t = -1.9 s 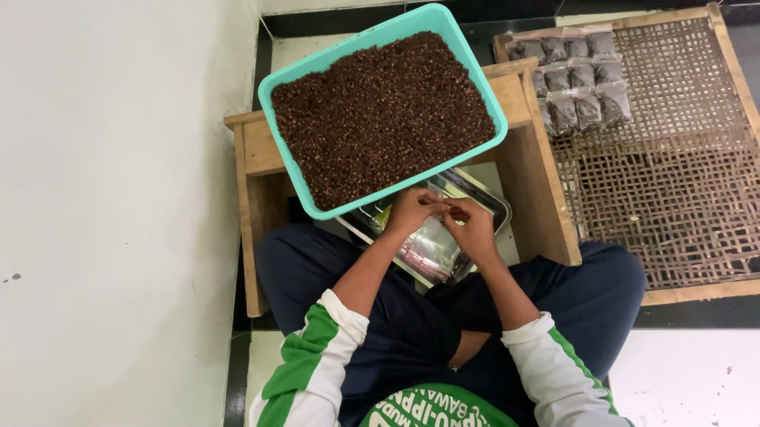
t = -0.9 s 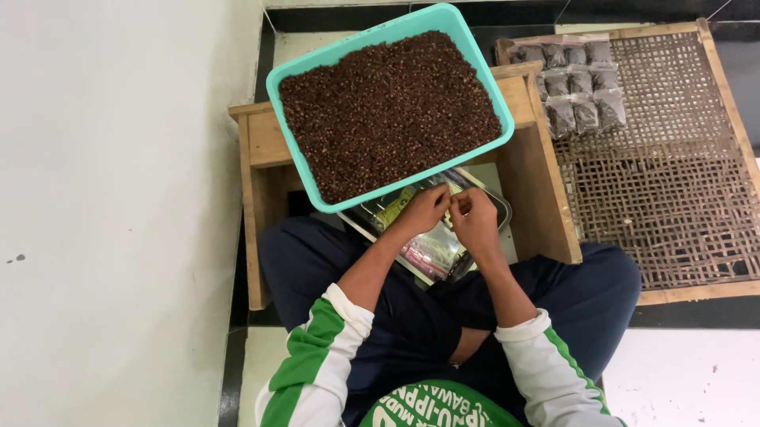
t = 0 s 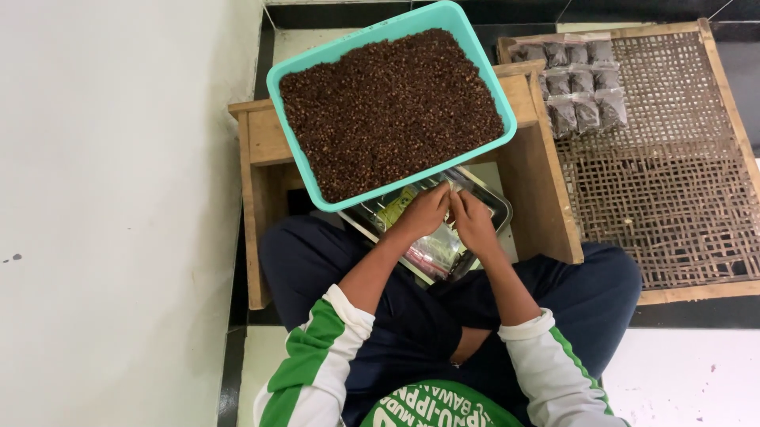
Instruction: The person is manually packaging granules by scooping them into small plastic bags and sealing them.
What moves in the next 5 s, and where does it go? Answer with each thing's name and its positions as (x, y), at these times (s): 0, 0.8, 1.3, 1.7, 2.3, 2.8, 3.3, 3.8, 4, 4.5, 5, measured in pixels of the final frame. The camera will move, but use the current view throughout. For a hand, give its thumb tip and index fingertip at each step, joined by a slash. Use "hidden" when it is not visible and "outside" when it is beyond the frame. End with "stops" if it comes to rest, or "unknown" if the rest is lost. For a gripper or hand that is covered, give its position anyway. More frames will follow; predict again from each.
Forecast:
small clear zip bag with red seal: (452, 193) (447, 185) (447, 185) (454, 196) (464, 198) (463, 194) (463, 200) (461, 205) (462, 203) (474, 195) (470, 200)
left hand: (447, 195)/(448, 205) (447, 196)/(448, 189) (444, 190)/(446, 184) (444, 188)/(439, 195) (465, 222)/(472, 179) (464, 211)/(461, 178) (462, 214)/(464, 187) (463, 211)/(469, 189) (468, 213)/(471, 179) (451, 194)/(454, 178) (446, 185)/(449, 179)
right hand: (454, 193)/(450, 211) (452, 184)/(443, 200) (450, 183)/(447, 200) (462, 193)/(463, 209) (470, 200)/(469, 194) (465, 197)/(477, 192) (459, 209)/(462, 198) (465, 206)/(460, 200) (461, 212)/(462, 199) (471, 201)/(470, 190) (464, 214)/(462, 199)

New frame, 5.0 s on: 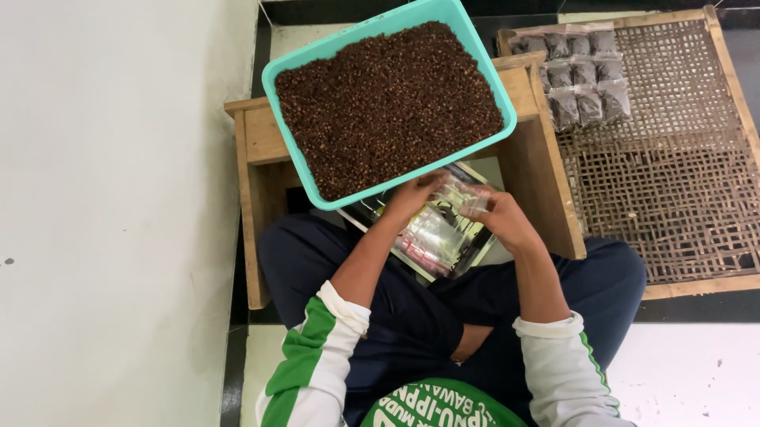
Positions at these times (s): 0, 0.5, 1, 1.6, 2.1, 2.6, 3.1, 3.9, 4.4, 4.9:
small clear zip bag with red seal: (468, 197) (467, 198) (467, 203) (475, 194) (479, 197) (473, 200) (442, 165) (376, 93) stops
left hand: (444, 181)/(447, 175) (442, 181)/(445, 177) (441, 175)/(447, 172) (446, 194)/(446, 192) (454, 216)/(443, 160) (481, 213)/(479, 183) (463, 174)/(446, 136) (400, 104)/(373, 62) stops
right hand: (461, 210)/(459, 196) (456, 205)/(454, 187) (459, 209)/(460, 205) (472, 204)/(468, 191) (468, 208)/(473, 197) (470, 211)/(470, 210) (503, 152)/(493, 142) (414, 124)/(413, 104) (392, 63)/(391, 56) (378, 65)/(372, 62)

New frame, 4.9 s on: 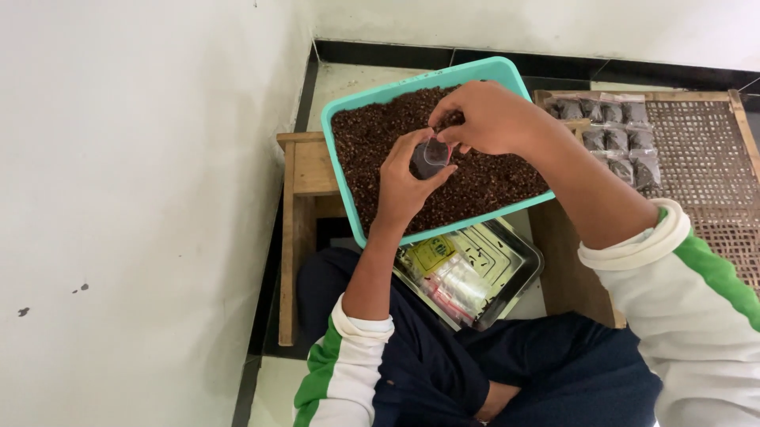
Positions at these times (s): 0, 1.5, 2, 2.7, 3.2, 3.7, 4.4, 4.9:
right hand: (444, 134)/(436, 128) (454, 164)/(455, 140) (462, 135)/(457, 126) (451, 126)/(446, 119) (444, 166)/(446, 145) (456, 134)/(450, 125) (443, 128)/(440, 124) (445, 168)/(447, 155)

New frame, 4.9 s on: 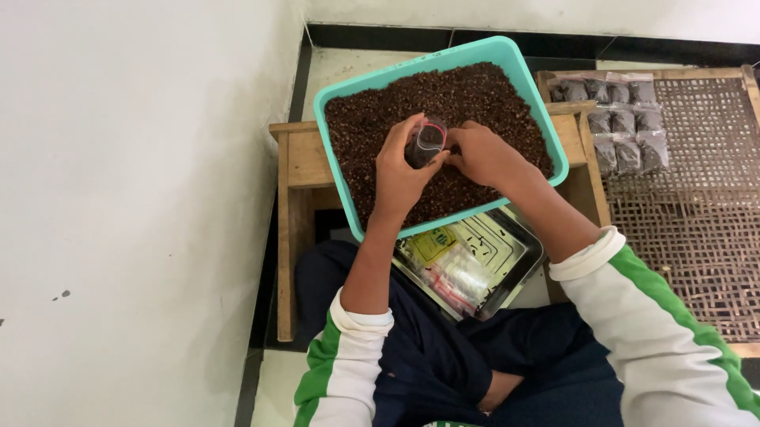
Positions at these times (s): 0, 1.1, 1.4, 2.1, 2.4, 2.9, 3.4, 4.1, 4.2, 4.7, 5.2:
right hand: (444, 157)/(445, 144) (441, 130)/(433, 122) (464, 123)/(458, 115) (471, 133)/(471, 122) (461, 116)/(453, 109) (446, 126)/(441, 117) (447, 132)/(438, 125) (443, 130)/(436, 124) (444, 132)/(435, 126) (445, 132)/(436, 125) (456, 122)/(450, 112)

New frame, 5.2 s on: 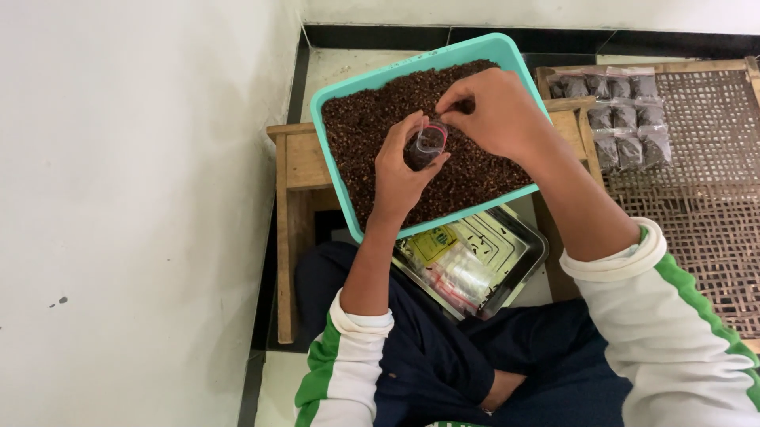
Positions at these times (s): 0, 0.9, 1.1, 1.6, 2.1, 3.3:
right hand: (451, 120)/(445, 110) (429, 134)/(425, 119) (436, 143)/(436, 137) (426, 135)/(427, 126) (456, 153)/(459, 129) (433, 133)/(425, 126)

